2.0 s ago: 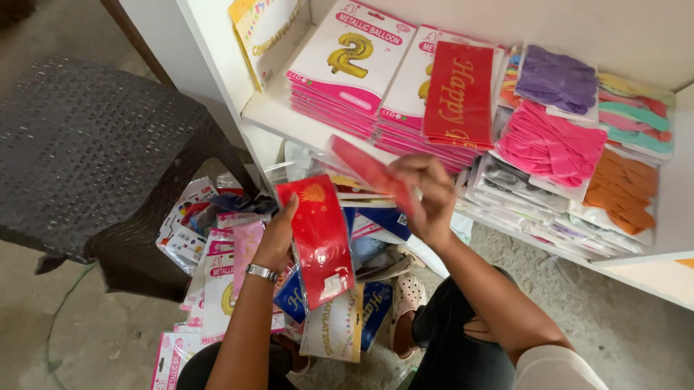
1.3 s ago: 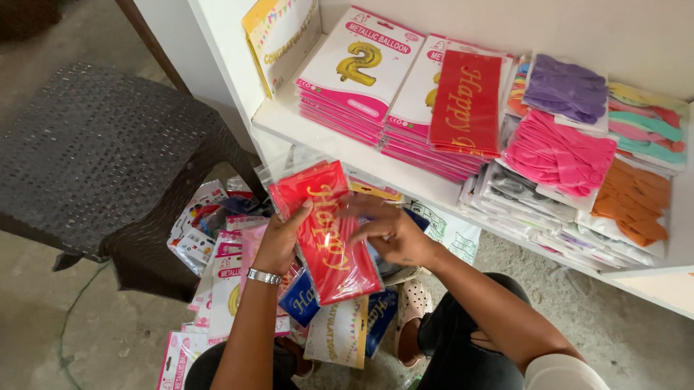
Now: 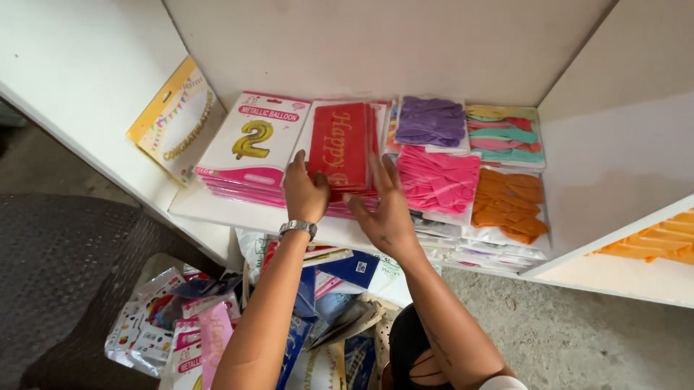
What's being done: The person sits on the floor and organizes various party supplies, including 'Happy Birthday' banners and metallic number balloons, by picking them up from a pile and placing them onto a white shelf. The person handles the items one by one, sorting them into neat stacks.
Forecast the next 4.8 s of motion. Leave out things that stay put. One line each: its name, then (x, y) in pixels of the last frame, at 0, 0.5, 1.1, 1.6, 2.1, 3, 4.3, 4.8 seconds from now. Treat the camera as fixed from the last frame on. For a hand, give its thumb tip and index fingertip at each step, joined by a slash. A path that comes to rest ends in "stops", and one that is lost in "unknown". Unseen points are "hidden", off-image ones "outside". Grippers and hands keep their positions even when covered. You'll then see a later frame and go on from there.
red Happy Birthday sash packet: (340, 144) (354, 140) (356, 149) stops
blue Happy Birthday sash packet: (300, 323) (300, 323) (300, 323) (270, 342) (267, 348) (203, 273) (205, 279) (210, 282)
blue Happy Birthday sash packet: hidden hidden hidden hidden (276, 292) (303, 297) (317, 303) (322, 307)
left hand: (317, 173)/(301, 150) (333, 156)/(327, 149) (325, 166)/(319, 147) (272, 300)/(265, 289) (274, 312)/(262, 306) (214, 274)/(220, 267) stops
right hand: (349, 200)/(372, 151) (368, 198)/(362, 172) (353, 206)/(353, 180) (307, 305)/(307, 304) (305, 314)/(305, 304) (324, 310)/(330, 293) (315, 316)/(333, 292) (331, 312)/(342, 311)

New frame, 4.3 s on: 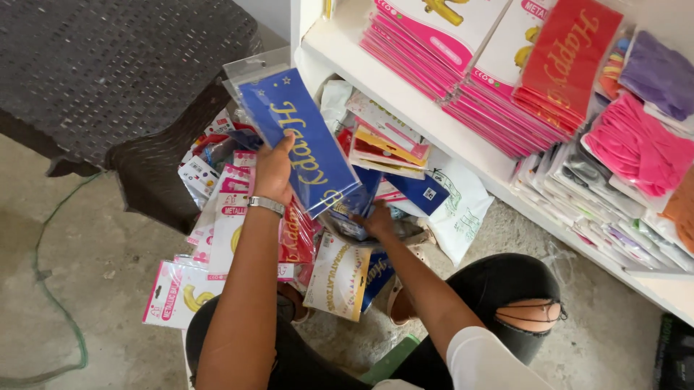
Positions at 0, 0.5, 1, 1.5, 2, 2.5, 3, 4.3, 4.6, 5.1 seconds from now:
blue Happy Birthday sash packet: (298, 141) (299, 146) (283, 135) (323, 163) (329, 152) (336, 138) (345, 121) hidden hidden hidden
blue Happy Birthday sash packet: (354, 208) (353, 213) (372, 189) (360, 161) (342, 152) (348, 134) (406, 165) (355, 152) (432, 77) (440, 21)
left hand: (290, 134)/(295, 129) (291, 138)/(294, 133) (279, 130)/(281, 123) (322, 158)/(332, 160) (318, 147)/(336, 146) (342, 136)/(329, 112) (294, 122)/(316, 123) (339, 144)/(331, 129) (401, 71)/(396, 43) (422, 10)/(417, 1)
right hand: (351, 220)/(373, 204) (363, 221)/(371, 224) (401, 164)/(402, 167) (367, 223)/(368, 213) (351, 230)/(363, 205) (391, 168)/(386, 138) (454, 163)/(447, 147) (394, 177)/(408, 122) (431, 136)/(428, 112) (457, 112)/(444, 96)

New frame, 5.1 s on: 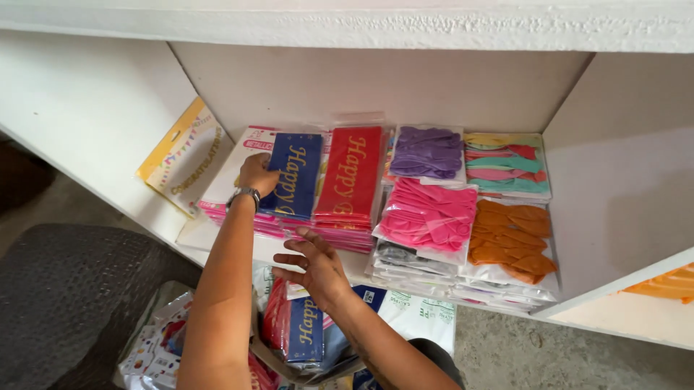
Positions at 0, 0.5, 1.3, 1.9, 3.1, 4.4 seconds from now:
blue Happy Birthday sash packet: (293, 173) (301, 170) (325, 165) stops
blue Happy Birthday sash packet: (306, 327) (306, 327) (294, 322) (306, 307) (254, 323) (252, 319)
blue Happy Birthday sash packet: (367, 298) (367, 298) (367, 298) (367, 298) (346, 294) (267, 249)
left hand: (279, 172)/(275, 167) (284, 175)/(274, 150) (267, 308)/(260, 292) (250, 314)/(240, 301) (255, 314)/(258, 312) (221, 311)/(247, 298)
right hand: (299, 243)/(299, 229) (284, 259)/(281, 244) (328, 329)/(334, 325) (329, 311)/(326, 296) (365, 298)/(361, 298) (325, 257)/(322, 250)

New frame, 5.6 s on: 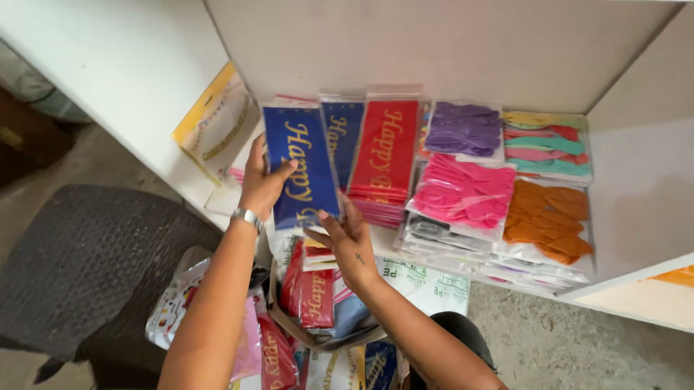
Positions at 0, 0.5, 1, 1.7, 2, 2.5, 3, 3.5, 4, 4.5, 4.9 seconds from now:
blue Happy Birthday sash packet: (300, 166) (333, 138) (350, 159) stops
blue Happy Birthday sash packet: hidden hidden hidden hidden hidden (298, 294) (240, 272) (222, 277) (225, 270) (265, 263) hidden
blue Happy Birthday sash packet: (380, 365) (380, 365) (380, 365) (380, 365) (380, 365) (380, 365) (380, 365) (381, 380) (377, 388) (318, 352) (311, 308)
left hand: (295, 160)/(273, 131) (306, 131)/(307, 120) (325, 127)/(319, 106) (302, 231)/(295, 201) (278, 287)/(269, 270) (305, 300)/(285, 272) (245, 274)/(239, 267) (224, 280)/(222, 275) (227, 275)/(228, 273) (257, 275)/(264, 265) (302, 297)/(307, 288)
right hand: (321, 213)/(319, 193) (325, 222)/(336, 190) (315, 225)/(316, 195) (313, 252)/(311, 243) (353, 342)/(347, 330) (313, 267)/(311, 267) (342, 375)/(348, 379) (377, 380)/(389, 335) (373, 376)/(387, 354) (321, 360)/(310, 342) (306, 276)/(314, 254)

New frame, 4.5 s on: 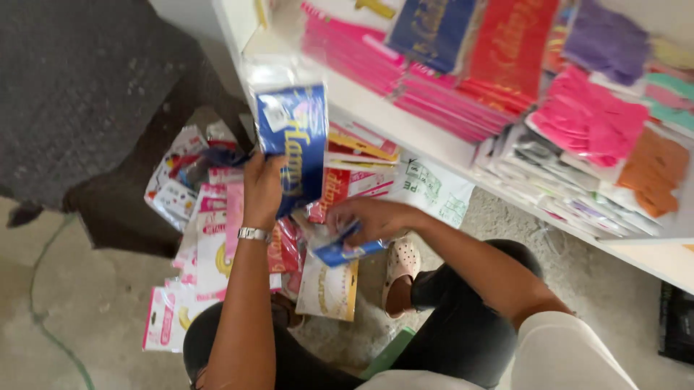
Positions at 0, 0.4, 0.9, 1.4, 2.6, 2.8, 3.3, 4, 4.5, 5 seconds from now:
blue Happy Birthday sash packet: (343, 245) (350, 201) (340, 173) (403, 20) (450, 31) stops
red Happy Birthday sash packet: (327, 197) (327, 197) (327, 197) (327, 197) (327, 197) (327, 197) (327, 197) (315, 158) (290, 129) (340, 177)
red Happy Birthday sash packet: hidden hidden hidden hidden hidden hidden hidden (302, 230) (316, 214) (318, 307)
left hand: (283, 155)/(289, 146) (339, 188)/(340, 180) (328, 165)/(321, 141) outside (365, 89)/(346, 48) (320, 168)/(311, 151) (303, 165)/(295, 155) (283, 186)/(282, 179) (261, 165)/(259, 157) (326, 198)/(336, 194)
right hand: (347, 252)/(336, 235) (363, 166)/(378, 142) (369, 201)/(355, 160) (413, 121)/(423, 93) (354, 158)/(346, 150) (339, 191)/(341, 187) (340, 237)/(342, 233) (350, 184)/(347, 187) (331, 234)/(335, 238) (365, 209)/(359, 205)

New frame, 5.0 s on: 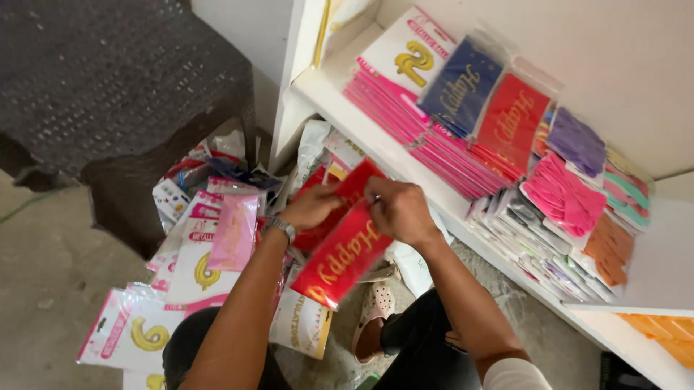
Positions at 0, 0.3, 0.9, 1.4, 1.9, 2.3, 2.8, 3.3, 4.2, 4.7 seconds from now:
red Happy Birthday sash packet: (345, 252) (370, 236) (366, 151) (526, 111) (528, 107) (516, 112) stops
red Happy Birthday sash packet: hidden (329, 211) (329, 211) (329, 211) (329, 211) (329, 211) (329, 211) (332, 196) (339, 164) (450, 84)
left hand: (337, 200)/(345, 199) (363, 205)/(365, 215) (317, 144)/(321, 130) (473, 90)/(462, 56) (462, 124)/(466, 105) (427, 134)/(425, 112) (320, 205)/(313, 186) (324, 196)/(315, 182) (346, 174)/(344, 168) (406, 150)/(401, 112)
right hand: (379, 203)/(376, 198) (402, 185)/(400, 183) (390, 208)/(398, 172) (519, 151)/(547, 122) (510, 151)/(538, 133) (474, 155)/(480, 148) (321, 231)/(316, 232) (317, 210)/(330, 202) (403, 190)/(400, 161) (470, 141)/(479, 119)

